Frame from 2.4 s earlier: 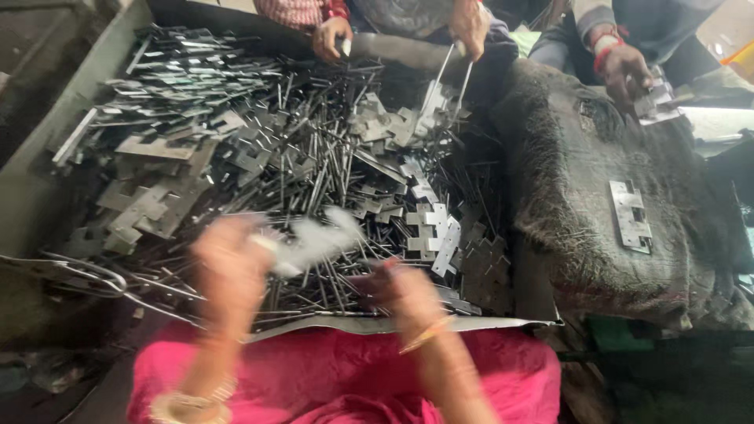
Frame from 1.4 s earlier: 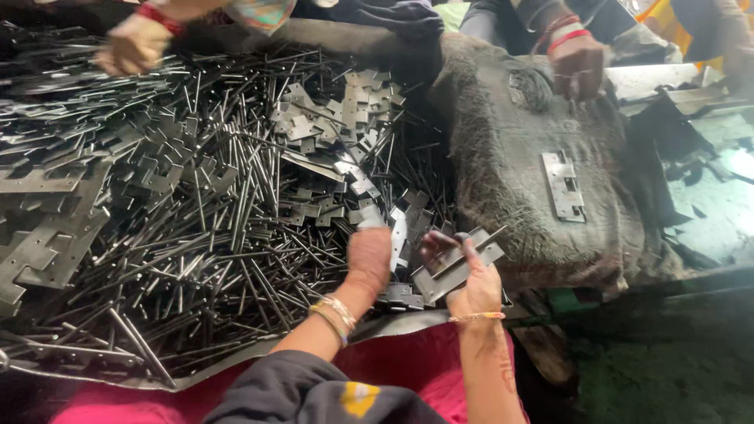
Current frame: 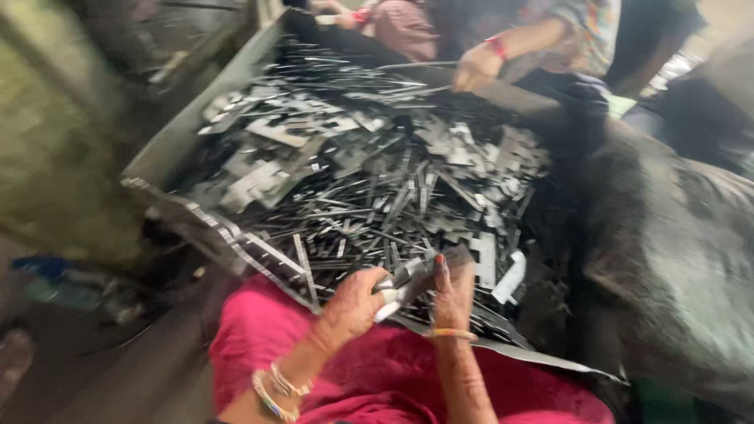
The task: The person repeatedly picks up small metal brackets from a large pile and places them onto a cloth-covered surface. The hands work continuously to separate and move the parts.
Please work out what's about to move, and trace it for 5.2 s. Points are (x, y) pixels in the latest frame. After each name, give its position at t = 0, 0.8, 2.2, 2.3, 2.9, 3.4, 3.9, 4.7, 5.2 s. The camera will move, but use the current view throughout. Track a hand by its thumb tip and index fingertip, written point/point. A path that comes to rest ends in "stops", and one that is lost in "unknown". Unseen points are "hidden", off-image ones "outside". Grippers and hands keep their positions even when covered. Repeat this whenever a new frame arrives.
notched steel hinge leaf: (424, 276) (679, 251) hidden hidden hidden hidden hidden hidden hidden
notched steel hinge leaf: hidden (367, 252) (426, 290) (444, 276) (556, 300) (505, 299) (424, 285) (599, 235) (673, 275)
notched steel hinge leaf: hidden hidden (458, 259) (458, 259) (458, 259) (453, 233) (425, 279) (599, 230) (671, 271)
notched steel hinge leaf: hidden hidden hidden hidden hidden hidden hidden (294, 152) (384, 268)
left hand: (393, 299)/(389, 289) (363, 231)/(358, 219) (383, 251)/(382, 242) (402, 259)/(400, 254) (468, 264)/(454, 254) (454, 232)/(447, 224) (419, 257)/(414, 237) (298, 170)/(296, 168) (377, 254)/(382, 245)
right hand: (437, 259)/(446, 244) (636, 258)/(668, 259) (440, 289)/(438, 287) (461, 282)/(454, 283) (556, 286)/(547, 278) (506, 283)/(494, 277) (449, 268)/(424, 256) (602, 242)/(617, 252) (402, 303)/(410, 258)

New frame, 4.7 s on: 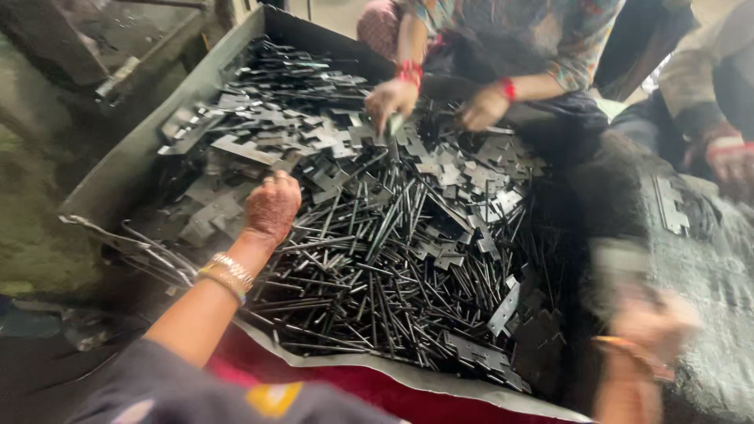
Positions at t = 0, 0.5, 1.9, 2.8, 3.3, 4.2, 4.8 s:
notched steel hinge leaf: (619, 273) (701, 323) (701, 323) (701, 323) hidden hidden hidden
notched steel hinge leaf: (619, 266) (700, 319) (700, 319) (700, 319) hidden hidden hidden
notched steel hinge leaf: (283, 166) (377, 302) (460, 343) (354, 314) (695, 314) (712, 337) hidden
notched steel hinge leaf: hidden hidden (401, 286) (350, 309) (691, 307) (710, 330) hidden
notched steel hinge leaf: hidden hidden hidden hidden hidden (471, 284) (557, 400)
left hand: (287, 185)/(285, 183) (369, 286)/(375, 274) (394, 265)/(406, 247) (338, 299)/(345, 290) (332, 212)/(328, 211) (381, 288)/(387, 276) (492, 306)/(491, 305)
right hand: (621, 280)/(638, 291) (396, 338)/(407, 289) (463, 316)/(456, 308) (369, 323)/(372, 308) (687, 329)/(707, 335) (478, 290)/(474, 289) (567, 382)/(561, 365)

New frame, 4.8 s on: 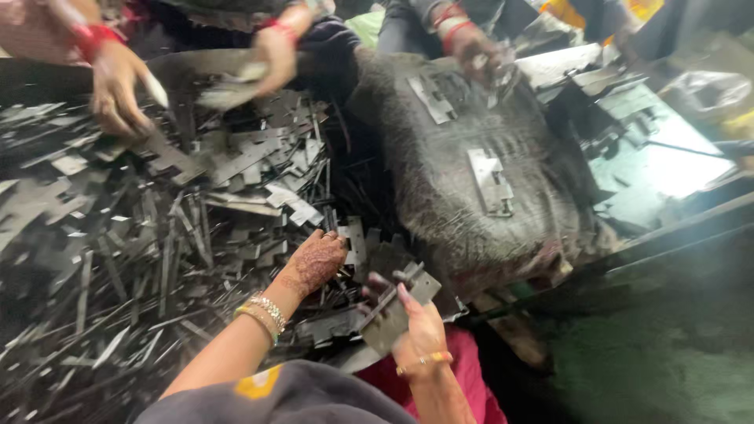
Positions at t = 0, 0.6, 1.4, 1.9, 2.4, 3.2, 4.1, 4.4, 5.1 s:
notched steel hinge leaf: (398, 310) (384, 310) (270, 366) (369, 213) (400, 201) (451, 183) (451, 183) (451, 183) hidden
notched steel hinge leaf: (352, 241) (328, 248) (270, 351) (369, 209) (397, 200) (448, 183) (448, 183) (448, 183) hidden
notched steel hinge leaf: hidden hidden hidden hidden outside (23, 314) (284, 293) (330, 254) (385, 281)
left hand: (334, 260)/(335, 258) (330, 256)/(325, 255) (257, 349)/(262, 330) (283, 316)/(261, 274) outside (47, 340)/(42, 349) (225, 402)/(230, 366) (226, 352)/(224, 331) (296, 301)/(293, 293)
right hand: (402, 289)/(394, 278) (385, 287)/(380, 276) (297, 318)/(324, 274) (424, 226)/(421, 201) unknown

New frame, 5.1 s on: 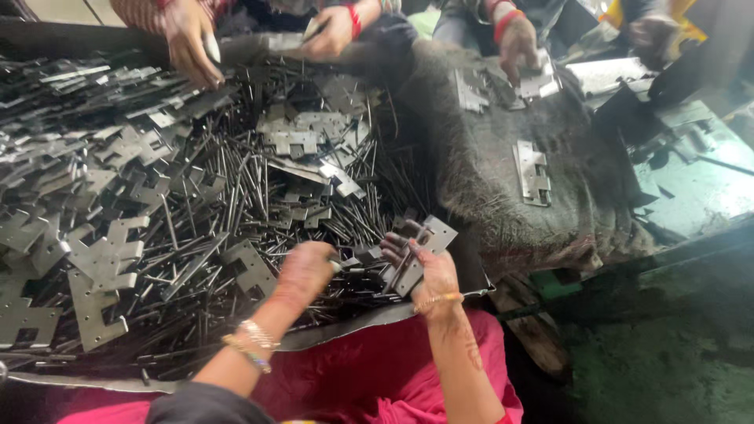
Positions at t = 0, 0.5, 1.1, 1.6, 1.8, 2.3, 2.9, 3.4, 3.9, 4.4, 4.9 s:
notched steel hinge leaf: (421, 256) (364, 262) (332, 287) (507, 167) (502, 167) (504, 179) (504, 179) (504, 179) (504, 179) (504, 179) hidden
notched steel hinge leaf: (353, 260) (303, 246) (327, 288) (509, 165) (505, 165) (509, 176) (509, 176) (509, 176) (509, 176) (509, 176) hidden
notched steel hinge leaf: (250, 269) (250, 269) (250, 269) (271, 267) (271, 251) (312, 259) (355, 203) (373, 209) (346, 265) (291, 302) (384, 240)
notched steel hinge leaf: hidden hidden hidden (353, 277) (353, 277) (335, 276) (317, 276) (247, 289) (342, 266) (292, 305) (380, 240)
left hand: (336, 263)/(333, 256) (286, 252)/(285, 237) (311, 301)/(317, 288) (263, 277)/(257, 256) (273, 268)/(269, 257) (267, 289)/(276, 282) (304, 287)/(297, 278) (225, 296)/(221, 283) (318, 266)/(314, 252) (261, 296)/(264, 284) (144, 279)/(118, 258)
right hand: (414, 239)/(407, 230) (362, 241)/(348, 243) (344, 282)/(353, 252) (501, 181)/(515, 175) (457, 184)/(489, 171) (333, 272)/(327, 271) (350, 222)/(368, 207) (362, 211)/(360, 211) (371, 240)/(346, 238) (302, 292)/(307, 276) (396, 257)/(397, 259)

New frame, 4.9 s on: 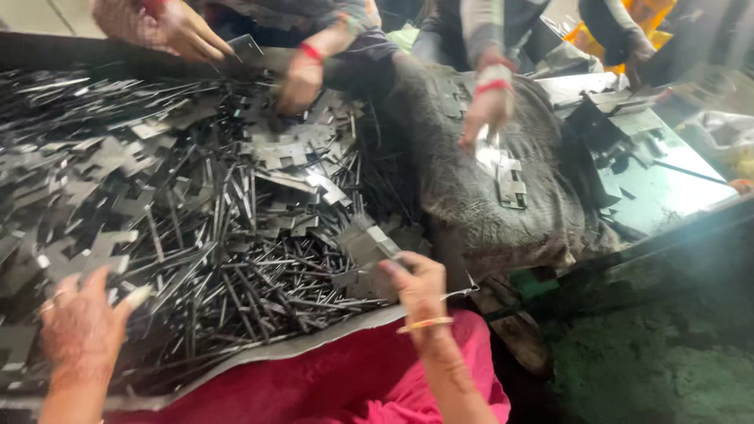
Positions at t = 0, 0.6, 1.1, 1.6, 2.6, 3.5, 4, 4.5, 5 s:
notched steel hinge leaf: (371, 250) (483, 184) (483, 184) (483, 184) (483, 184) hidden hidden hidden hidden
notched steel hinge leaf: (368, 250) (481, 184) (481, 184) (481, 184) (481, 184) hidden hidden hidden hidden
notched steel hinge leaf: (97, 258) (320, 263) (350, 235) (498, 144) (279, 278) (475, 175) (478, 184) stops
notched steel hinge leaf: hidden (81, 282) (81, 282) (81, 282) (81, 282) (254, 237) (346, 223) (409, 148) (425, 249)
left hand: (128, 297)/(100, 275) (278, 277)/(267, 260) (258, 280)/(243, 268) (411, 247)/(412, 240) (264, 294)/(264, 284) (213, 237)/(207, 212) (276, 276)/(272, 266) (390, 262)/(388, 259) (367, 258)/(381, 251)
right hand: (383, 266)/(385, 268) (362, 253)/(358, 248) (357, 246)/(363, 242) (475, 156)/(471, 158) (280, 262)/(289, 241) (461, 182)/(483, 176) (346, 232)/(352, 232) (398, 167)/(406, 164) (436, 233)/(428, 226)

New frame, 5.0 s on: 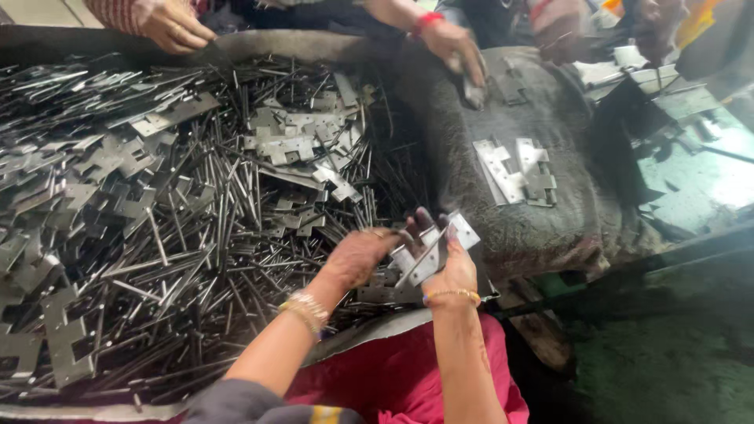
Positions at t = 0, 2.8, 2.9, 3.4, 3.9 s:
notched steel hinge leaf: (437, 249) (487, 179) (487, 179) (487, 179) hidden
notched steel hinge leaf: hidden (332, 274) (336, 286) (358, 226) (456, 224)
left hand: (375, 255)/(390, 247) (299, 277)/(316, 267) (302, 285)/(321, 276) (266, 288)/(272, 278) (345, 272)/(344, 271)
right hand: (449, 230)/(440, 222) (389, 229)/(362, 248) (353, 255)/(326, 261) (374, 235)/(379, 231) (466, 205)/(447, 197)

